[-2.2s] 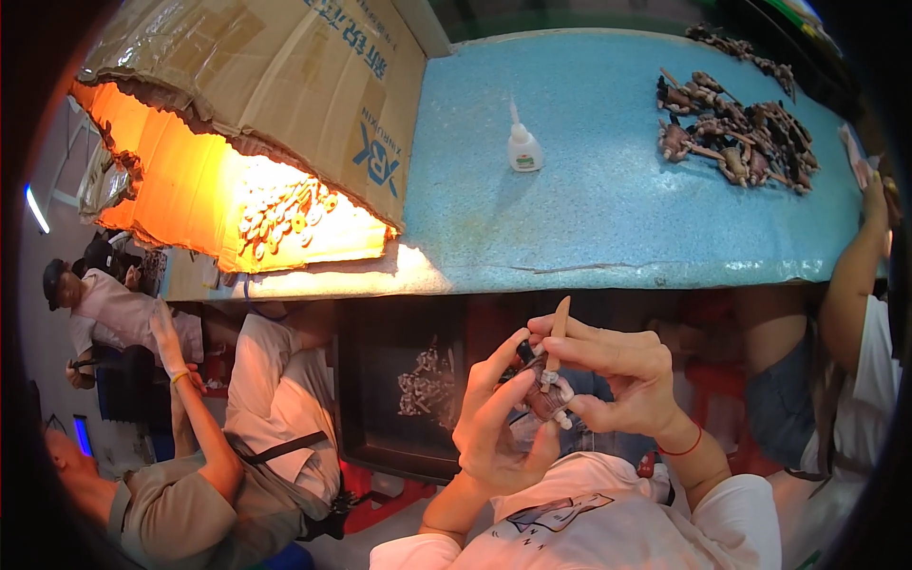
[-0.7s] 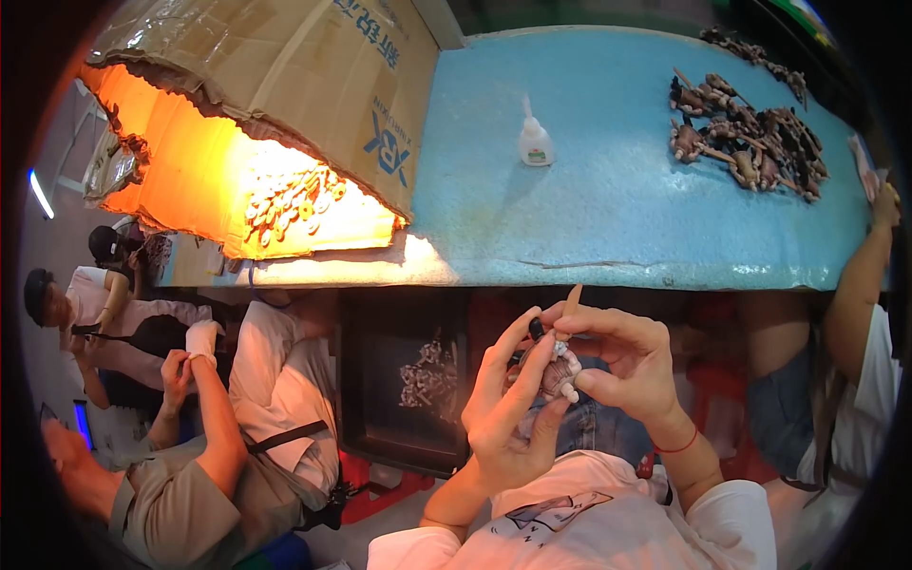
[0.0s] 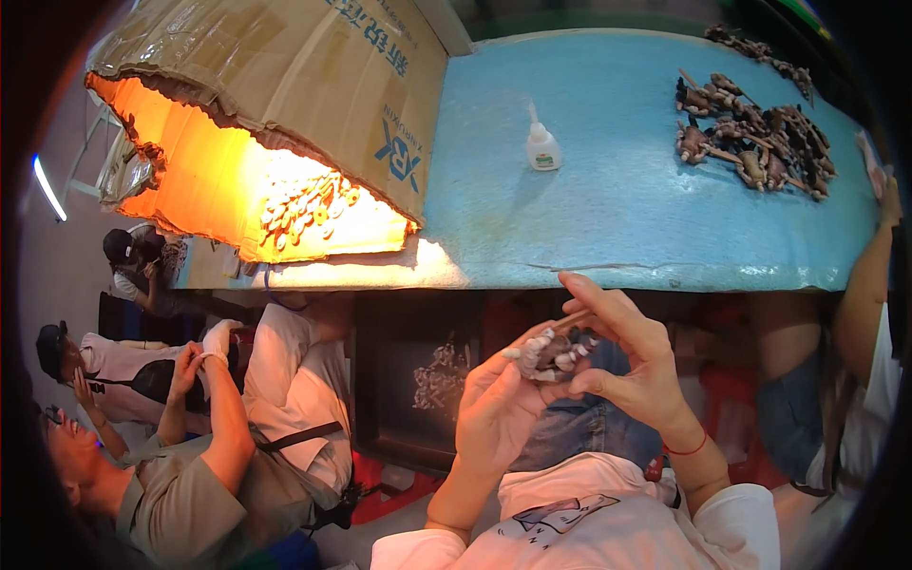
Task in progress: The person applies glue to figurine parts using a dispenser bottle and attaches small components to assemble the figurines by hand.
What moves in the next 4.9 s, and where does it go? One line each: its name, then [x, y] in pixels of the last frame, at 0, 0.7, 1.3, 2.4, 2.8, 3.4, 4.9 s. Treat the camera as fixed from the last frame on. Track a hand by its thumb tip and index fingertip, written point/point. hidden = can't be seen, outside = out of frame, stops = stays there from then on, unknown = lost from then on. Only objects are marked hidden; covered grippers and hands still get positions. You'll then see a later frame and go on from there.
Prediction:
brown figurine with sword: [550, 355] [566, 362] [566, 361] [548, 397] [556, 397] [565, 391] [584, 365]
left hand: [506, 365]/[551, 323] [503, 351]/[560, 347] [506, 355]/[562, 341] [576, 410]/[552, 355] [562, 409]/[549, 362] [582, 404]/[555, 356] [600, 385]/[574, 341]
right hand: [567, 385]/[567, 298] [569, 383]/[579, 306] [582, 372]/[581, 302] [576, 412]/[562, 330] [576, 415]/[543, 357] [591, 397]/[552, 353] [596, 372]/[580, 328]

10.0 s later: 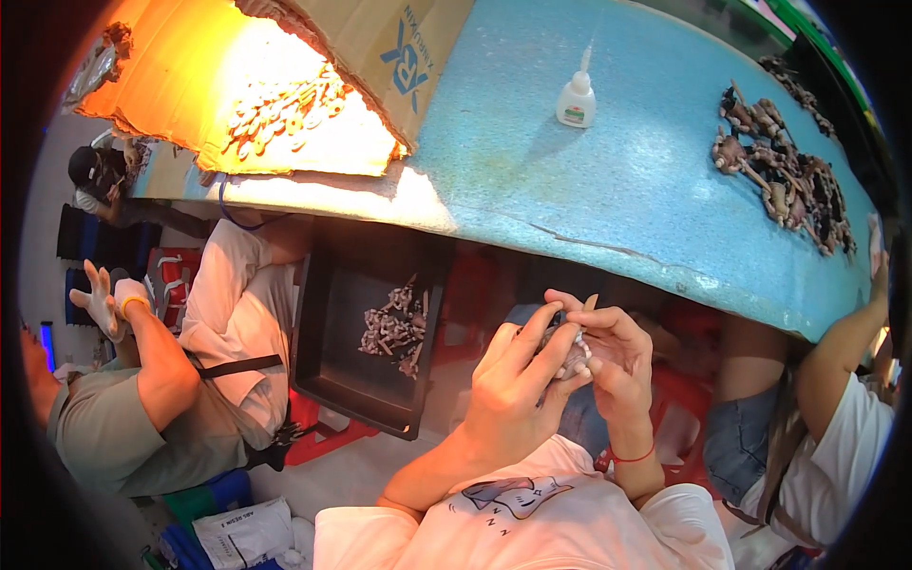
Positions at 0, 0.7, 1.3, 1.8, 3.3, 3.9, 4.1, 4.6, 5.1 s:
brown figurine with sword: [573, 356] [561, 385] [542, 350] [553, 345] [549, 362] [555, 364] [536, 368] [507, 385] [392, 331]
left hand: [573, 375]/[575, 327] [556, 398]/[575, 361] [533, 379]/[545, 324] [482, 316]/[557, 308] [503, 332]/[550, 351] [498, 342]/[559, 347] [496, 382]/[534, 332] [524, 411]/[509, 353] [408, 342]/[388, 319]
right hand: [587, 365]/[570, 318] [580, 410]/[571, 365] [593, 373]/[658, 265] [571, 395]/[608, 284] [596, 384]/[580, 307] [589, 339]/[563, 313] [578, 353]/[562, 311] [554, 375]/[545, 323] [544, 346]/[538, 315]

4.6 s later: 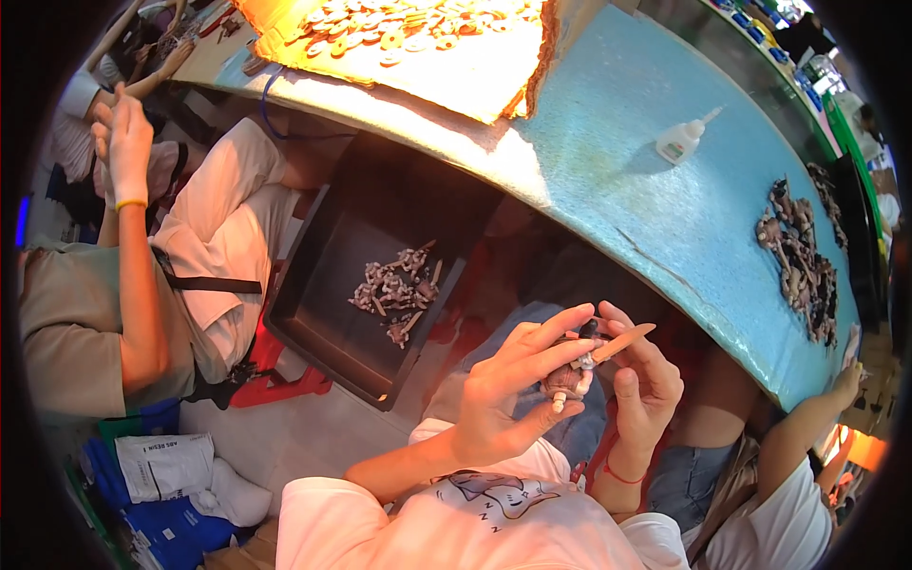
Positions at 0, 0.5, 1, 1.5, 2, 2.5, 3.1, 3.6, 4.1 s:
brown figurine with sword: [570, 376] [408, 293] [392, 287] hidden hidden hidden hidden hidden hidden
brown figurine with sword: hidden hidden hidden [860, 197] [810, 176] [838, 156] [731, 326] [622, 328] [560, 330]
left hand: [574, 406]/[587, 345] [422, 309]/[407, 279] [401, 306]/[400, 281] [488, 335]/[495, 339] [542, 358]/[546, 355] [587, 377]/[595, 374] [665, 368]/[673, 298] [608, 352]/[621, 315] [559, 357]/[564, 313]
right hand: [622, 375]/[610, 325] [578, 348]/[582, 317] [573, 366]/[580, 330] [851, 239]/[849, 226] [817, 183]/[810, 160] [841, 169]/[840, 159] [716, 351]/[739, 328] [727, 292]/[725, 279] [669, 165]/[683, 144]

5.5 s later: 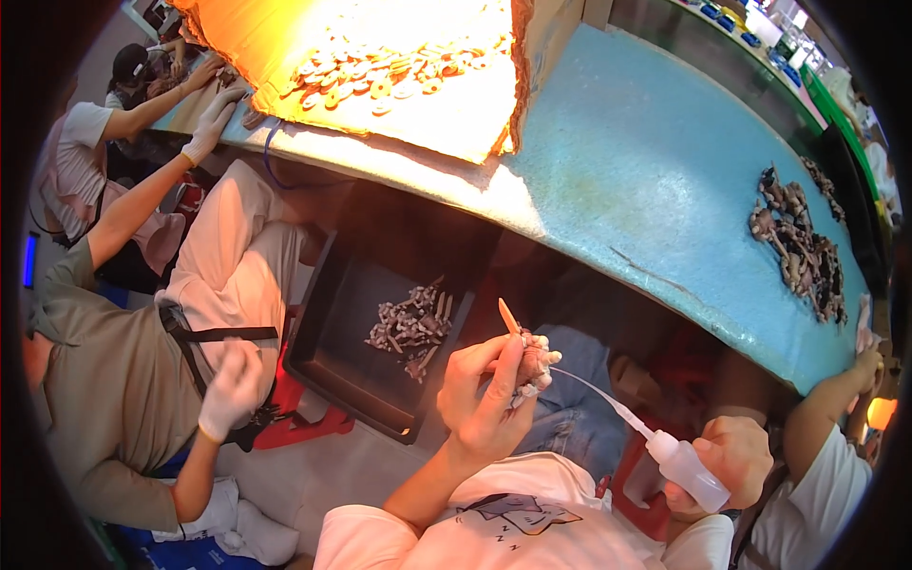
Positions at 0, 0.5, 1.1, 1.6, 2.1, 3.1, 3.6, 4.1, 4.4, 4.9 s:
brown figurine with sword: [532, 363] [531, 364] [535, 366] [537, 363] [541, 368] [541, 368] [543, 379] [543, 384] stops
left hand: [529, 361]/[521, 336] [528, 367]/[517, 337] [533, 369]/[523, 339] [537, 370]/[523, 337] [543, 378]/[527, 338] [537, 379]/[524, 340] [550, 390]/[535, 352] [550, 387]/[536, 358] [547, 385]/[534, 357] [544, 391]/[525, 354]
right hand: [644, 485]/[698, 450] [636, 487]/[686, 455] [639, 481]/[685, 456] [639, 486]/[685, 458] [638, 498]/[687, 463] [643, 493]/[686, 463] [655, 495]/[699, 453] [651, 501]/[691, 462] [648, 503]/[691, 468] [643, 504]/[689, 466]

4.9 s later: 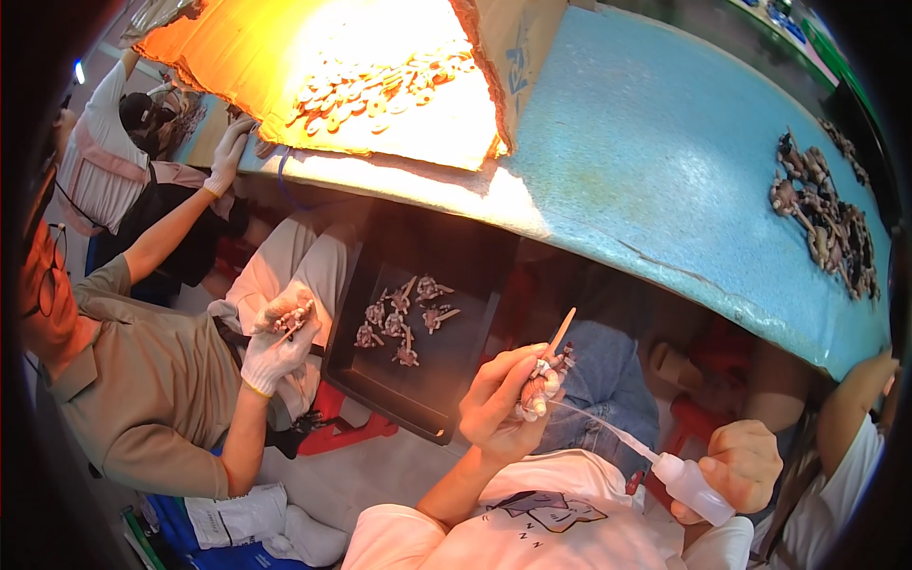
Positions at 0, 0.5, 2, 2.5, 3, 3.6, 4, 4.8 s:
white glue dispenser bottle: [694, 489] [692, 484] [694, 475] [696, 470] [695, 471] [691, 487] [678, 487] [687, 480]
right hand: [652, 508]/[696, 473] [662, 510]/[704, 464] [658, 489]/[704, 455] [660, 483]/[710, 447] [658, 482]/[706, 451] [651, 517]/[697, 472] [641, 505]/[689, 465] [645, 501]/[694, 462]

